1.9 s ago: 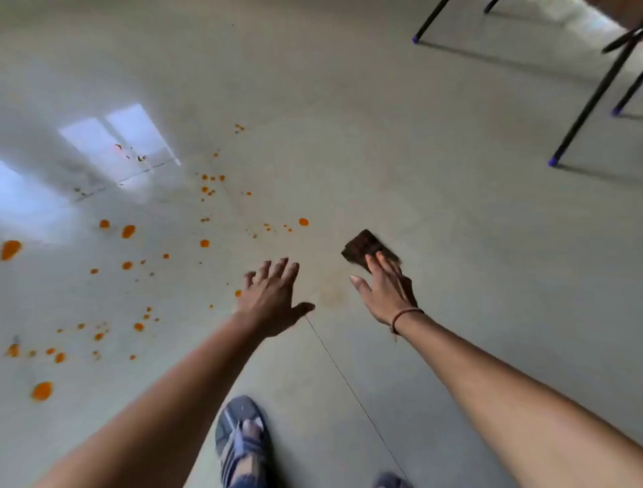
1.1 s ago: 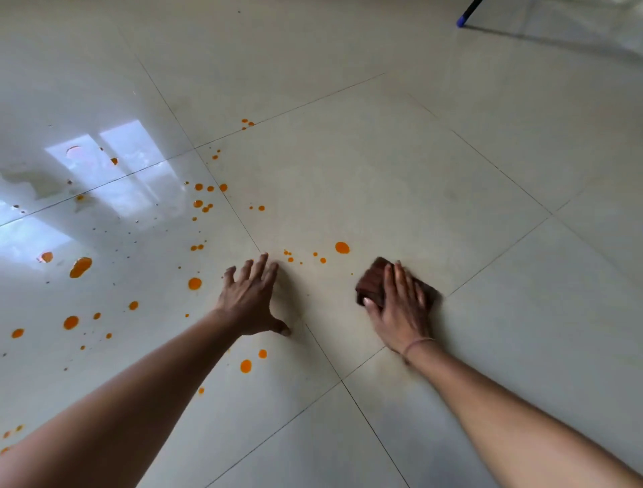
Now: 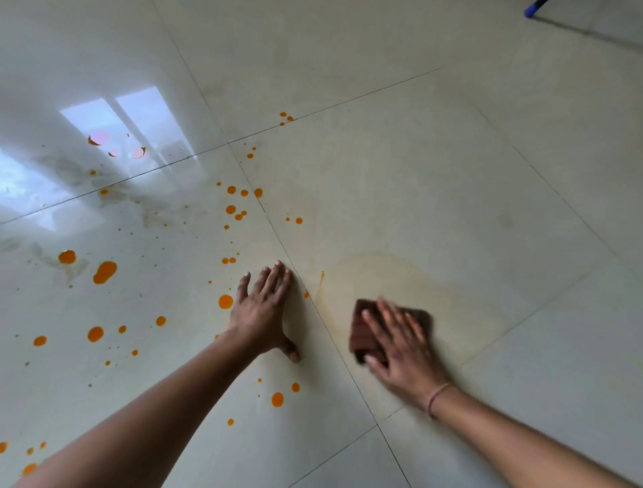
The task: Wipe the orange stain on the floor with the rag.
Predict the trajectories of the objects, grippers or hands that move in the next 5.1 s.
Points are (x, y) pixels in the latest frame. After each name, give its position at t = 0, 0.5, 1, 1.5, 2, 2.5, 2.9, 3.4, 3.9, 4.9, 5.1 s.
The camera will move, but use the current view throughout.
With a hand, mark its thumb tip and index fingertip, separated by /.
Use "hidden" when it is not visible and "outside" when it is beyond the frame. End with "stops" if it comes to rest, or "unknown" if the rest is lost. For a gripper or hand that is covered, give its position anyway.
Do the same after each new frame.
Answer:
brown folded rag: (389, 331) (348, 284) (306, 342) (341, 369) (261, 376) (228, 460) (220, 481) outside outside outside (97, 446)
left hand: (301, 353)/(286, 263) (300, 352)/(267, 282) (255, 405)/(220, 321) (247, 435)/(205, 346) outside/(163, 408) outside/(99, 465) outside outside outside outside outside
right hand: (368, 353)/(371, 306) (324, 301)/(332, 263) (291, 374)/(279, 328) (327, 395)/(313, 348) (244, 408)/(234, 359) outside/(201, 464) outside outside outside outside (98, 482)/(61, 443)

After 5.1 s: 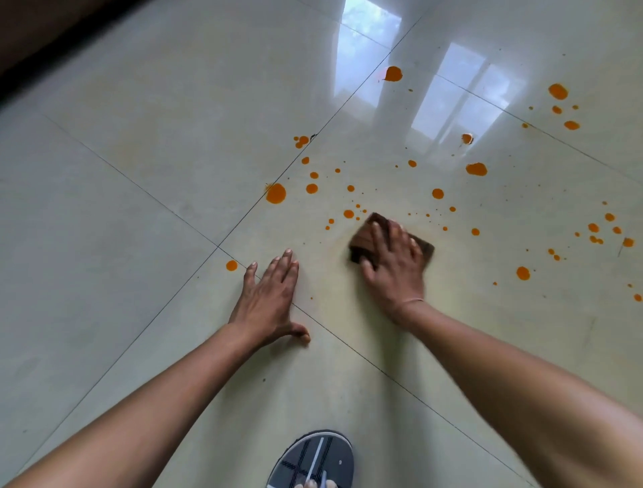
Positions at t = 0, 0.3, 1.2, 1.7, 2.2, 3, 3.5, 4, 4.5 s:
brown folded rag: (390, 247) (358, 292) (254, 311) (242, 332) (279, 253) (242, 224) (195, 302) (204, 333) (177, 312)
left hand: (313, 331)/(293, 253) (279, 337)/(251, 260) (199, 296)/(166, 259) (197, 296)/(156, 235) (196, 295)/(157, 234) (186, 301)/(155, 230) (149, 310)/(116, 259) (129, 346)/(83, 299) (93, 381)/(47, 348)
right hand: (365, 261)/(378, 222) (342, 318)/(336, 275) (240, 335)/(225, 302) (238, 365)/(214, 329) (271, 280)/(255, 244) (233, 250)/(219, 215) (190, 332)/(168, 300) (213, 363)/(176, 343) (174, 342)/(150, 318)

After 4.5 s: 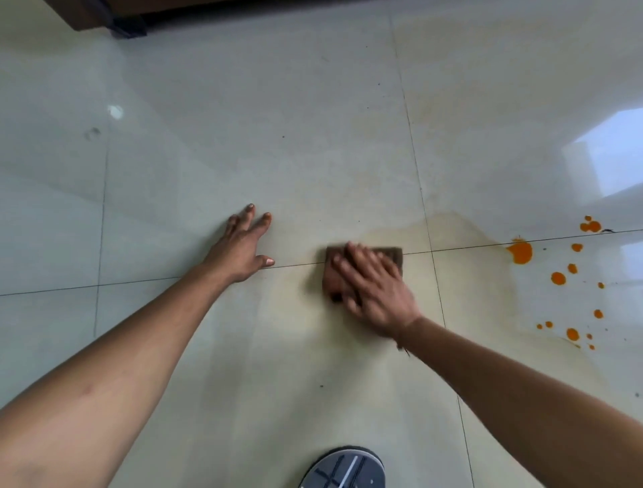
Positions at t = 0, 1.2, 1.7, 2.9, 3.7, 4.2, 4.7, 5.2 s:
brown folded rag: (363, 273) (544, 243) (495, 289) (534, 242) (566, 244) (566, 230) (553, 278) (620, 303)
left hand: (271, 260)/(265, 211) (452, 251)/(475, 175) (455, 251)/(477, 174) (454, 251)/(477, 174) (456, 252)/(477, 174) (492, 243)/(507, 163) (497, 246)/(509, 164) (496, 247)/(509, 164)
right hand: (345, 293)/(340, 257) (507, 247)/(537, 216) (467, 303)/(481, 262) (510, 253)/(521, 215) (528, 247)/(562, 216) (534, 238)/(558, 206) (525, 292)/(538, 251) (578, 307)/(608, 273)

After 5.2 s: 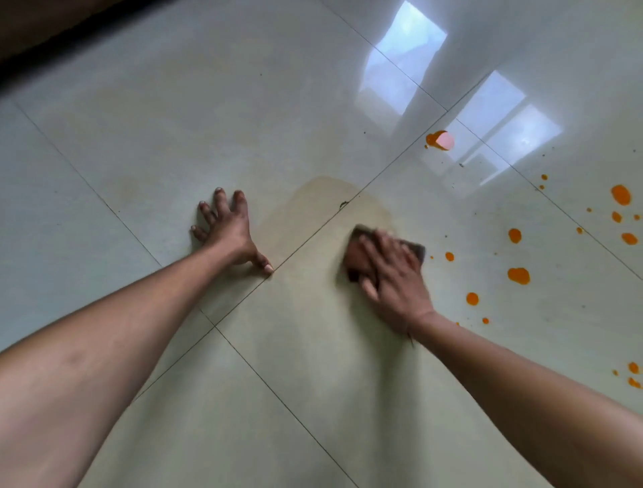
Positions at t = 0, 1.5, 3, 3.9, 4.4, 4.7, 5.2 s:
brown folded rag: (383, 258) (465, 320) (525, 434) (592, 402) (613, 459) (617, 443) (599, 462)
left hand: (273, 274)/(237, 194) (359, 325)/(390, 233) (445, 363)/(472, 272) (470, 382)/(485, 281) (472, 392)/(551, 349) (537, 444)/(567, 348) (527, 436)/(583, 368)
right hand: (360, 280)/(362, 238) (436, 335)/(452, 294) (491, 435)/(523, 397) (555, 388)/(597, 370) (586, 470)/(597, 424) (578, 444)/(611, 405) (569, 483)/(582, 427)

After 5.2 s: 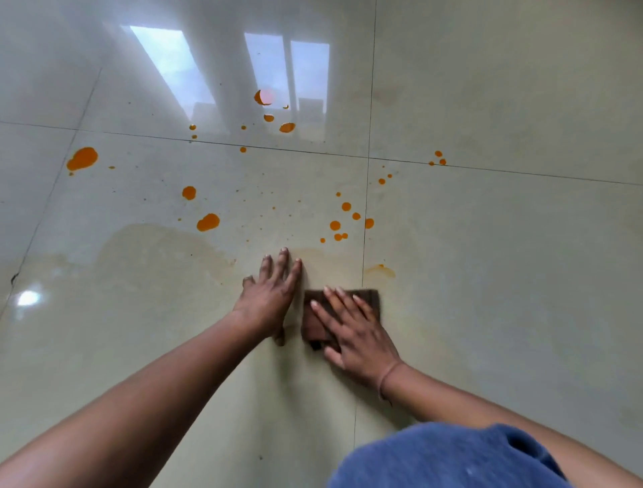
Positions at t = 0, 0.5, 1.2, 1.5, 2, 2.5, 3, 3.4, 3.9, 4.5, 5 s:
brown folded rag: (341, 317) (386, 280) (385, 277) (371, 285) (368, 212) (316, 230) (307, 242) (288, 254) (235, 204) (246, 239) (215, 205)
left hand: (279, 342)/(293, 257) (306, 351)/(295, 257) (305, 337)/(296, 256) (304, 309)/(290, 231) (298, 298)/(287, 214) (296, 295)/(268, 222) (223, 295)/(168, 230) (199, 309)/(147, 239) (194, 313)/(143, 239) (193, 310)/(130, 244) (195, 310)/(131, 244)
right hand: (327, 351)/(316, 301) (365, 306)/(363, 261) (370, 303)/(363, 261) (359, 322)/(345, 274) (346, 233)/(349, 195) (301, 255)/(299, 215) (298, 271)/(282, 233) (283, 284)/(261, 246) (218, 230)/(216, 193) (243, 266)/(220, 235) (205, 235)/(197, 197)

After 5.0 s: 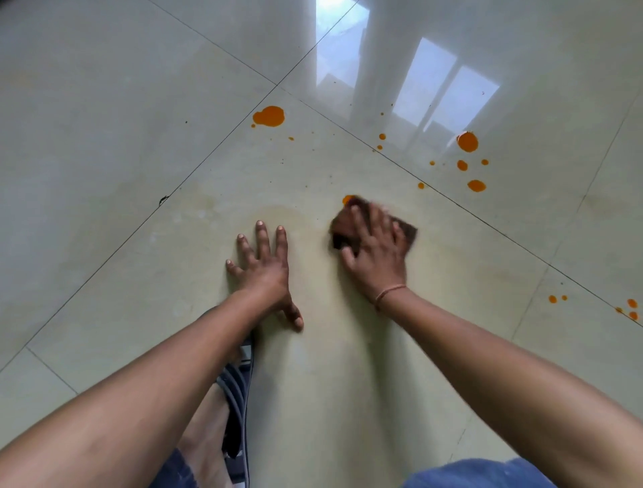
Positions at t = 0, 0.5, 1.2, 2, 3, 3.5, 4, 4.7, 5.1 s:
brown folded rag: (371, 229) (329, 261) (332, 232) (268, 194) (281, 101) (257, 170) (263, 154) (247, 100) (253, 144)
left hand: (305, 327)/(278, 226) (301, 320)/(276, 227) (296, 321)/(278, 230) (213, 182)/(208, 102) (217, 183)/(210, 100) stops
right hand: (344, 252)/(356, 211) (314, 287)/(307, 241) (310, 251)/(314, 209) (249, 220)/(250, 177) (261, 120)/(269, 84) (245, 199)/(235, 156) (255, 182)/(240, 144) (232, 119)/(232, 85) (248, 171)/(231, 141)

